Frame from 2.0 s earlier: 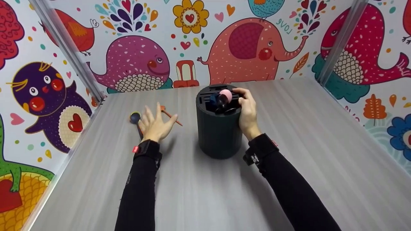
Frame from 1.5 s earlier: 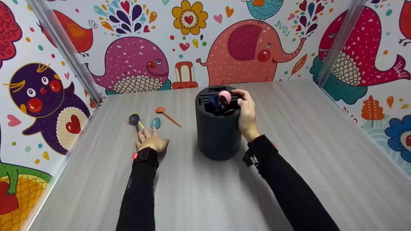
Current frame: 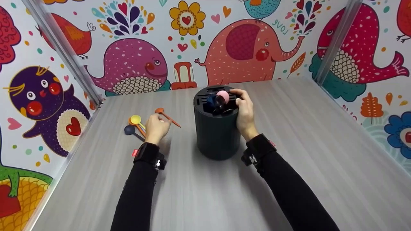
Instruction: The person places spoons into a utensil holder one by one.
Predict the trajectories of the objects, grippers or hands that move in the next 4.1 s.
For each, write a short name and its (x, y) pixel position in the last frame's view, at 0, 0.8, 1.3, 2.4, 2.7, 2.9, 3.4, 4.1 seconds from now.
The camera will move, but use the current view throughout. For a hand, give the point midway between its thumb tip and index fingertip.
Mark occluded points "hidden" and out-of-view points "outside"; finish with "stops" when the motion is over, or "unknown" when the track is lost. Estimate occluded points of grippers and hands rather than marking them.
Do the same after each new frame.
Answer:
white spoon: hidden (180, 116) (194, 97) hidden hidden hidden hidden hidden
left hand: (167, 124) (180, 86) (187, 53) (205, 79) (206, 83) (207, 86) (205, 92) (205, 94)

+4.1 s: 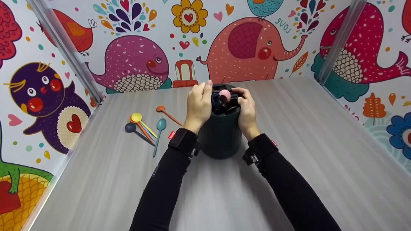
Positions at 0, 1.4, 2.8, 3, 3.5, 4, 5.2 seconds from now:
left hand: (207, 93) (210, 92) (163, 114) (168, 121) (170, 125) (166, 128) (173, 105)

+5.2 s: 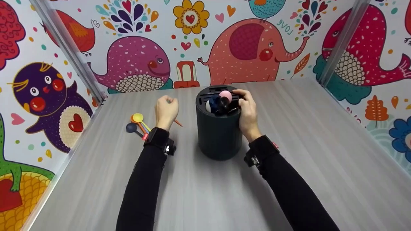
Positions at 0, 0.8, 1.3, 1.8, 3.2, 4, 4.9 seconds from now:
teal spoon: hidden (185, 111) (192, 95) (201, 89) (203, 89) hidden hidden
left hand: (173, 105) (186, 70) (182, 52) (192, 55) (209, 86) (209, 97) (209, 101)

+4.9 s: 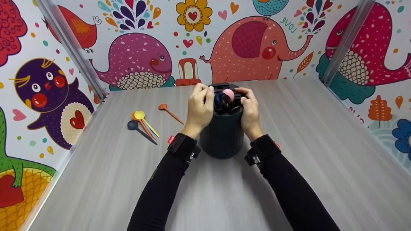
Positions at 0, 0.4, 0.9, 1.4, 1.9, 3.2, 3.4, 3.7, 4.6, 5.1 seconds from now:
bright orange spoon: (144, 126) (144, 126) (144, 126) (144, 126) (144, 126) (135, 117) (134, 116) (141, 122) (150, 121) (161, 123)
yellow spoon: (148, 124) (148, 124) (148, 124) (148, 124) (148, 124) (148, 124) (141, 116) (144, 120) (157, 124) (167, 127)
dark navy spoon: (142, 132) (142, 132) (142, 132) (142, 132) (142, 132) (142, 132) (138, 129) (134, 125) (147, 129) (156, 129)
light blue spoon: (148, 128) (148, 128) (148, 128) (148, 128) (148, 128) hidden hidden hidden hidden (165, 128)
left hand: (211, 99) (211, 99) (211, 99) (212, 102) (197, 101) (152, 119) (150, 121) (153, 125) (163, 133) (174, 135)

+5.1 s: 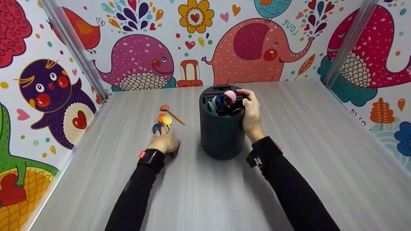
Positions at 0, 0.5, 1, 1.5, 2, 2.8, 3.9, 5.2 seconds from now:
bright orange spoon: (162, 124) (164, 127) (166, 131) (166, 142) (165, 141) (166, 127) (162, 112) (181, 86)
yellow spoon: (169, 128) (170, 131) (171, 135) (174, 142) stops
dark navy spoon: (157, 130) (157, 133) (161, 143) (169, 154) stops
light blue spoon: (166, 129) (168, 132) (169, 138) (170, 145) stops
left hand: (175, 136) (176, 140) (176, 142) (169, 123) (169, 123) (165, 127) (166, 109) (188, 64)

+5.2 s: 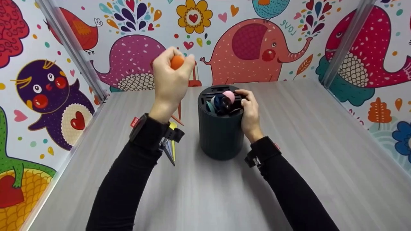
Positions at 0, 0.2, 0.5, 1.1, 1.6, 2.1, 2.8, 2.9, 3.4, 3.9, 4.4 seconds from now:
bright orange spoon: (179, 87) (183, 82) (195, 77) (204, 86) (207, 89) (209, 89) (211, 90) (211, 91) hidden hidden hidden
left hand: (187, 64) (188, 51) (196, 43) (204, 59) (215, 73) (217, 82) (219, 92) (219, 92) stops

